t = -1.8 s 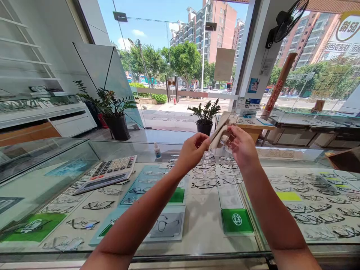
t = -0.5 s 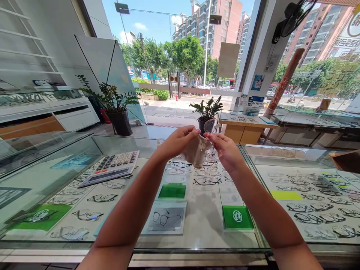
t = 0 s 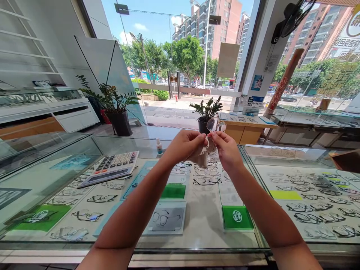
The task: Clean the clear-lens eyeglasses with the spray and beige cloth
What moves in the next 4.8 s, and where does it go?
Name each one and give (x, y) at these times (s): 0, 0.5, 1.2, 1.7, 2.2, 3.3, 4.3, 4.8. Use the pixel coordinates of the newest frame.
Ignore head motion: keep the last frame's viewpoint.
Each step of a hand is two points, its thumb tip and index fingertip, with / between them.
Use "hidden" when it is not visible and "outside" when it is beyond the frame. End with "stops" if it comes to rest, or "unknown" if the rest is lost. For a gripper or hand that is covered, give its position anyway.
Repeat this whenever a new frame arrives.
beige cleaning cloth: (202, 155) (208, 156) (212, 148) (213, 147) (212, 148) (211, 148) (205, 141) (206, 140)
clear-lens thin-frame eyeglasses: (211, 132) (216, 130) (219, 128) (220, 128) (217, 130) (217, 130) (210, 140) (212, 140)
left hand: (208, 135)/(205, 146) (213, 138)/(210, 145) (220, 143)/(212, 143) (222, 144)/(218, 142) (214, 132)/(217, 139) (215, 132)/(216, 140) (209, 140)/(208, 134) (210, 134)/(210, 133)
right hand: (212, 133)/(211, 135) (219, 129)/(217, 132) (222, 127)/(217, 131) (223, 127)/(218, 131) (221, 129)/(217, 131) (219, 130)/(216, 132) (211, 141)/(212, 145) (214, 139)/(215, 145)

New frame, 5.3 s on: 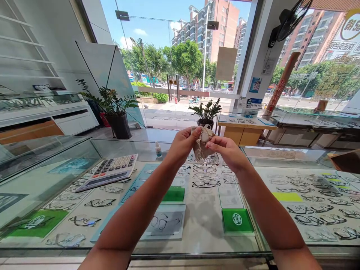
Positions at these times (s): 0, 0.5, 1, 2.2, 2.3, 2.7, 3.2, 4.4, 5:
beige cleaning cloth: (203, 143) (203, 142) (209, 143) (210, 225) stops
clear-lens thin-frame eyeglasses: (209, 143) (209, 142) (218, 136) (235, 142) (232, 139) (221, 141) (213, 142) (209, 122) (212, 122)
left hand: (203, 129)/(205, 137) (201, 126)/(204, 133) (202, 130)/(211, 130) (214, 222)/(207, 193) (208, 204)/(204, 186) (225, 151)/(219, 113) (214, 152)/(213, 125) (201, 130)/(184, 110) (203, 130)/(187, 113)
right hand: (207, 143)/(208, 148) (207, 142)/(208, 147) (221, 132)/(221, 135) (237, 131)/(237, 135) (235, 133)/(234, 137) (228, 141)/(228, 146) (222, 149)/(222, 153) (224, 138)/(238, 118) (226, 134)/(248, 115)

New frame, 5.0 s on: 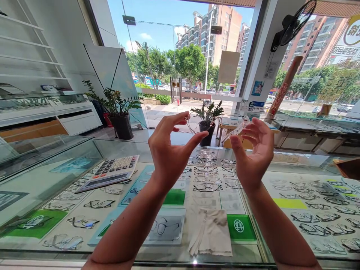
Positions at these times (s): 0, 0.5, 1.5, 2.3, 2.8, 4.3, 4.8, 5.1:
right hand: (231, 138)/(253, 118) (229, 137)/(242, 123) (224, 136)/(235, 126) (228, 139)/(247, 122) (227, 139)/(246, 122) (224, 137)/(236, 121) (243, 130)/(243, 124) (246, 127)/(244, 126)

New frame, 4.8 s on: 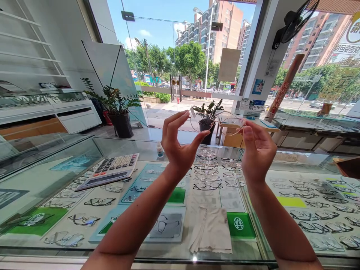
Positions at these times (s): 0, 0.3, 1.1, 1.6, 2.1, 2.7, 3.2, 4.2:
clear-lens thin-frame eyeglasses: (217, 122) (218, 123) (217, 126) (214, 127) (216, 124) (226, 132) (203, 135) (178, 173)
left hand: (208, 133)/(190, 115) (210, 134)/(193, 116) (212, 133)/(194, 117) (209, 132)/(191, 117) (205, 128)/(191, 118) (215, 131)/(218, 141) (167, 141)/(167, 141) (168, 159)/(168, 160)
right hand: (245, 129)/(244, 123) (247, 126)/(245, 125) (244, 125)/(239, 127) (240, 127)/(236, 130) (248, 125)/(238, 125) (223, 142)/(224, 141) (208, 149)/(206, 150) (178, 187)/(179, 190)

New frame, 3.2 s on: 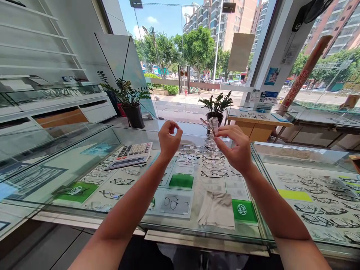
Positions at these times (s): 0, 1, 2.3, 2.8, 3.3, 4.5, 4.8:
clear-lens thin-frame eyeglasses: (212, 125) (187, 161) (191, 156) (190, 147) (209, 145) (211, 152) (213, 152)
left hand: (178, 131)/(178, 131) (179, 148)/(179, 149) (190, 161)/(188, 162) (187, 147)/(185, 150) (209, 146)/(205, 149) (211, 157)/(210, 156) (212, 159)/(211, 157)
right hand: (216, 138)/(215, 139) (187, 173)/(188, 176) (221, 161)/(219, 163) (218, 165)/(218, 166) (221, 165)/(219, 165) (215, 161)/(213, 162) (216, 156)/(217, 158)

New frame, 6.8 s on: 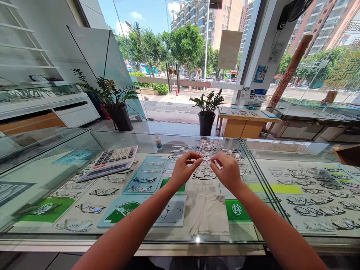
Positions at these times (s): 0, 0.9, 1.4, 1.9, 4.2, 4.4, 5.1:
clear-lens thin-frame eyeglasses: (201, 152) (204, 157) (204, 155) (204, 155) (208, 154) (208, 154) (212, 150)
left hand: (203, 160)/(200, 159) (205, 162)/(202, 160) (199, 156)/(196, 155) (200, 157)/(197, 155) (154, 142)/(157, 144) (155, 143)/(155, 143) (164, 133)/(160, 133)
right hand: (214, 161)/(212, 164) (213, 162)/(206, 160) (212, 160)/(209, 158) (212, 164)/(211, 169) (214, 157)/(208, 159) (214, 157)/(208, 159) (216, 155)/(209, 155)

